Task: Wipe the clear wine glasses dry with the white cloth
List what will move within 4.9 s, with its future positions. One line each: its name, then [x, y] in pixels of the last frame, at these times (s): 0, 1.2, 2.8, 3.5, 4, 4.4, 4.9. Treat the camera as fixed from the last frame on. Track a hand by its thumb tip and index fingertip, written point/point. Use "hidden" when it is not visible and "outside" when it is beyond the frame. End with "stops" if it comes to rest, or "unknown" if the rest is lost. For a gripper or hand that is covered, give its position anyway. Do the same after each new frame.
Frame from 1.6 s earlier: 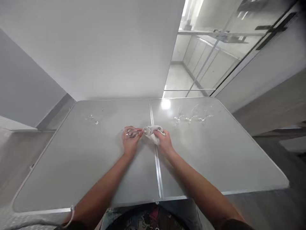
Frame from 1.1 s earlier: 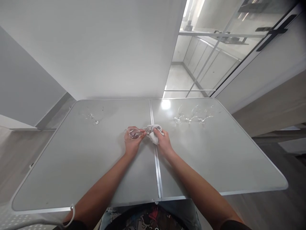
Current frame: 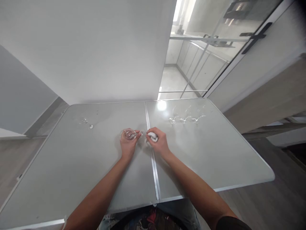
white cloth: [152, 137] [185, 141] [98, 134] [152, 133] [148, 133] [143, 138] [145, 138]
clear wine glass: [132, 135] [180, 127] [183, 129] stops
clear wine glass: [86, 121] [86, 121] [92, 127] [135, 131] [137, 133] stops
left hand: [140, 134]/[133, 133] [142, 135]/[142, 135] unknown
right hand: [147, 136]/[146, 133] [180, 131]/[181, 133] [89, 126]/[93, 127] [159, 125]/[155, 128] [148, 133]/[150, 125] [140, 148]/[136, 132] [149, 135]/[148, 124]

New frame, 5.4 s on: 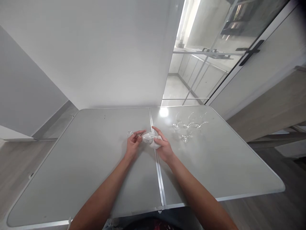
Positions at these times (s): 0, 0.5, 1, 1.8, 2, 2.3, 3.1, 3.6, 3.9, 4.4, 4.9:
white cloth: [151, 139] [148, 139] [150, 141] [148, 140] [147, 140] [150, 141] [152, 138] [167, 136] [167, 137] [152, 135] [157, 134]
clear wine glass: [143, 136] [142, 135] [143, 137] [142, 137] [142, 137] [143, 137] [143, 136] [160, 137] [161, 138] [155, 139] [153, 136]
left hand: [142, 137]/[143, 133] [138, 133]/[141, 133] [141, 136]/[142, 134] [139, 135]/[141, 135] [140, 136]/[142, 134] [141, 137]/[142, 133] [141, 137]/[141, 134] [147, 143]/[152, 141] [154, 146]/[155, 149] [152, 147]/[153, 151] [148, 139]/[150, 142]
right hand: [153, 139]/[152, 128] [145, 149]/[139, 138] [151, 141]/[149, 131] [146, 151]/[140, 139] [149, 145]/[145, 134] [154, 139]/[151, 130] [153, 140]/[152, 131] [171, 131]/[170, 128] [171, 132]/[171, 127] [165, 132]/[156, 131] [161, 136]/[159, 127]

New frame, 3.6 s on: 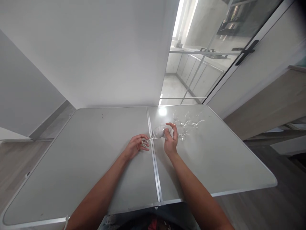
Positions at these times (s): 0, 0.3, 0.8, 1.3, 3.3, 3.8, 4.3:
white cloth: [163, 133] [163, 134] [149, 133] [154, 131] [153, 137] [155, 137] [152, 137]
clear wine glass: [156, 134] [158, 136] [152, 137] [150, 133] [152, 139] stops
left hand: [144, 140]/[149, 139] [151, 144]/[152, 146] [149, 144]/[149, 148] [145, 137]/[147, 140] [150, 149]/[151, 150] stops
right hand: [167, 129]/[167, 125] [168, 129]/[168, 124] [162, 129]/[153, 128] [158, 133]/[155, 124] [155, 134]/[155, 133] [158, 133]/[157, 133] [155, 134]/[154, 133]

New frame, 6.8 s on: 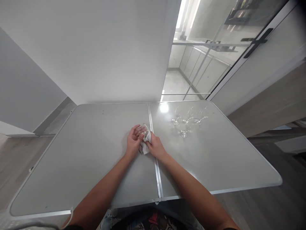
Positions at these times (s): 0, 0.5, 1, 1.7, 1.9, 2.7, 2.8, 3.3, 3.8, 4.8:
white cloth: [145, 141] [145, 143] [144, 145] [144, 142] [145, 145] [146, 150] [147, 150] [147, 142] [150, 134] [148, 136]
clear wine glass: [142, 132] [142, 131] [141, 131] [141, 132] [141, 133] [141, 134] [141, 134] [140, 131] [138, 131] [132, 135]
left hand: [143, 134]/[140, 126] [141, 133]/[139, 126] [141, 134]/[140, 126] [142, 136]/[140, 127] [141, 136]/[142, 127] [136, 139]/[142, 130] [137, 138]/[143, 129] [141, 134]/[140, 127] [142, 134]/[134, 126] [142, 133]/[138, 132]
right hand: [143, 140]/[144, 136] [144, 140]/[144, 138] [144, 141]/[144, 140] [145, 143]/[144, 140] [145, 142]/[145, 140] [145, 142]/[144, 143] [145, 141]/[144, 143] [148, 136]/[148, 138] [150, 132]/[149, 131] [149, 134]/[146, 132]

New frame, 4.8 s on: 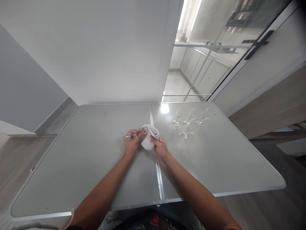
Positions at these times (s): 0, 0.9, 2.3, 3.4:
white cloth: [150, 137] [152, 142] [206, 146] [151, 156]
clear wine glass: [133, 135] [129, 132] [208, 129] [201, 131]
left hand: [143, 134]/[140, 133] [138, 130]/[135, 130] [144, 133]/[148, 139] [139, 130]/[147, 129]
right hand: [150, 135]/[147, 133] [153, 137]/[151, 139] [204, 134]/[204, 138] [140, 146]/[144, 150]

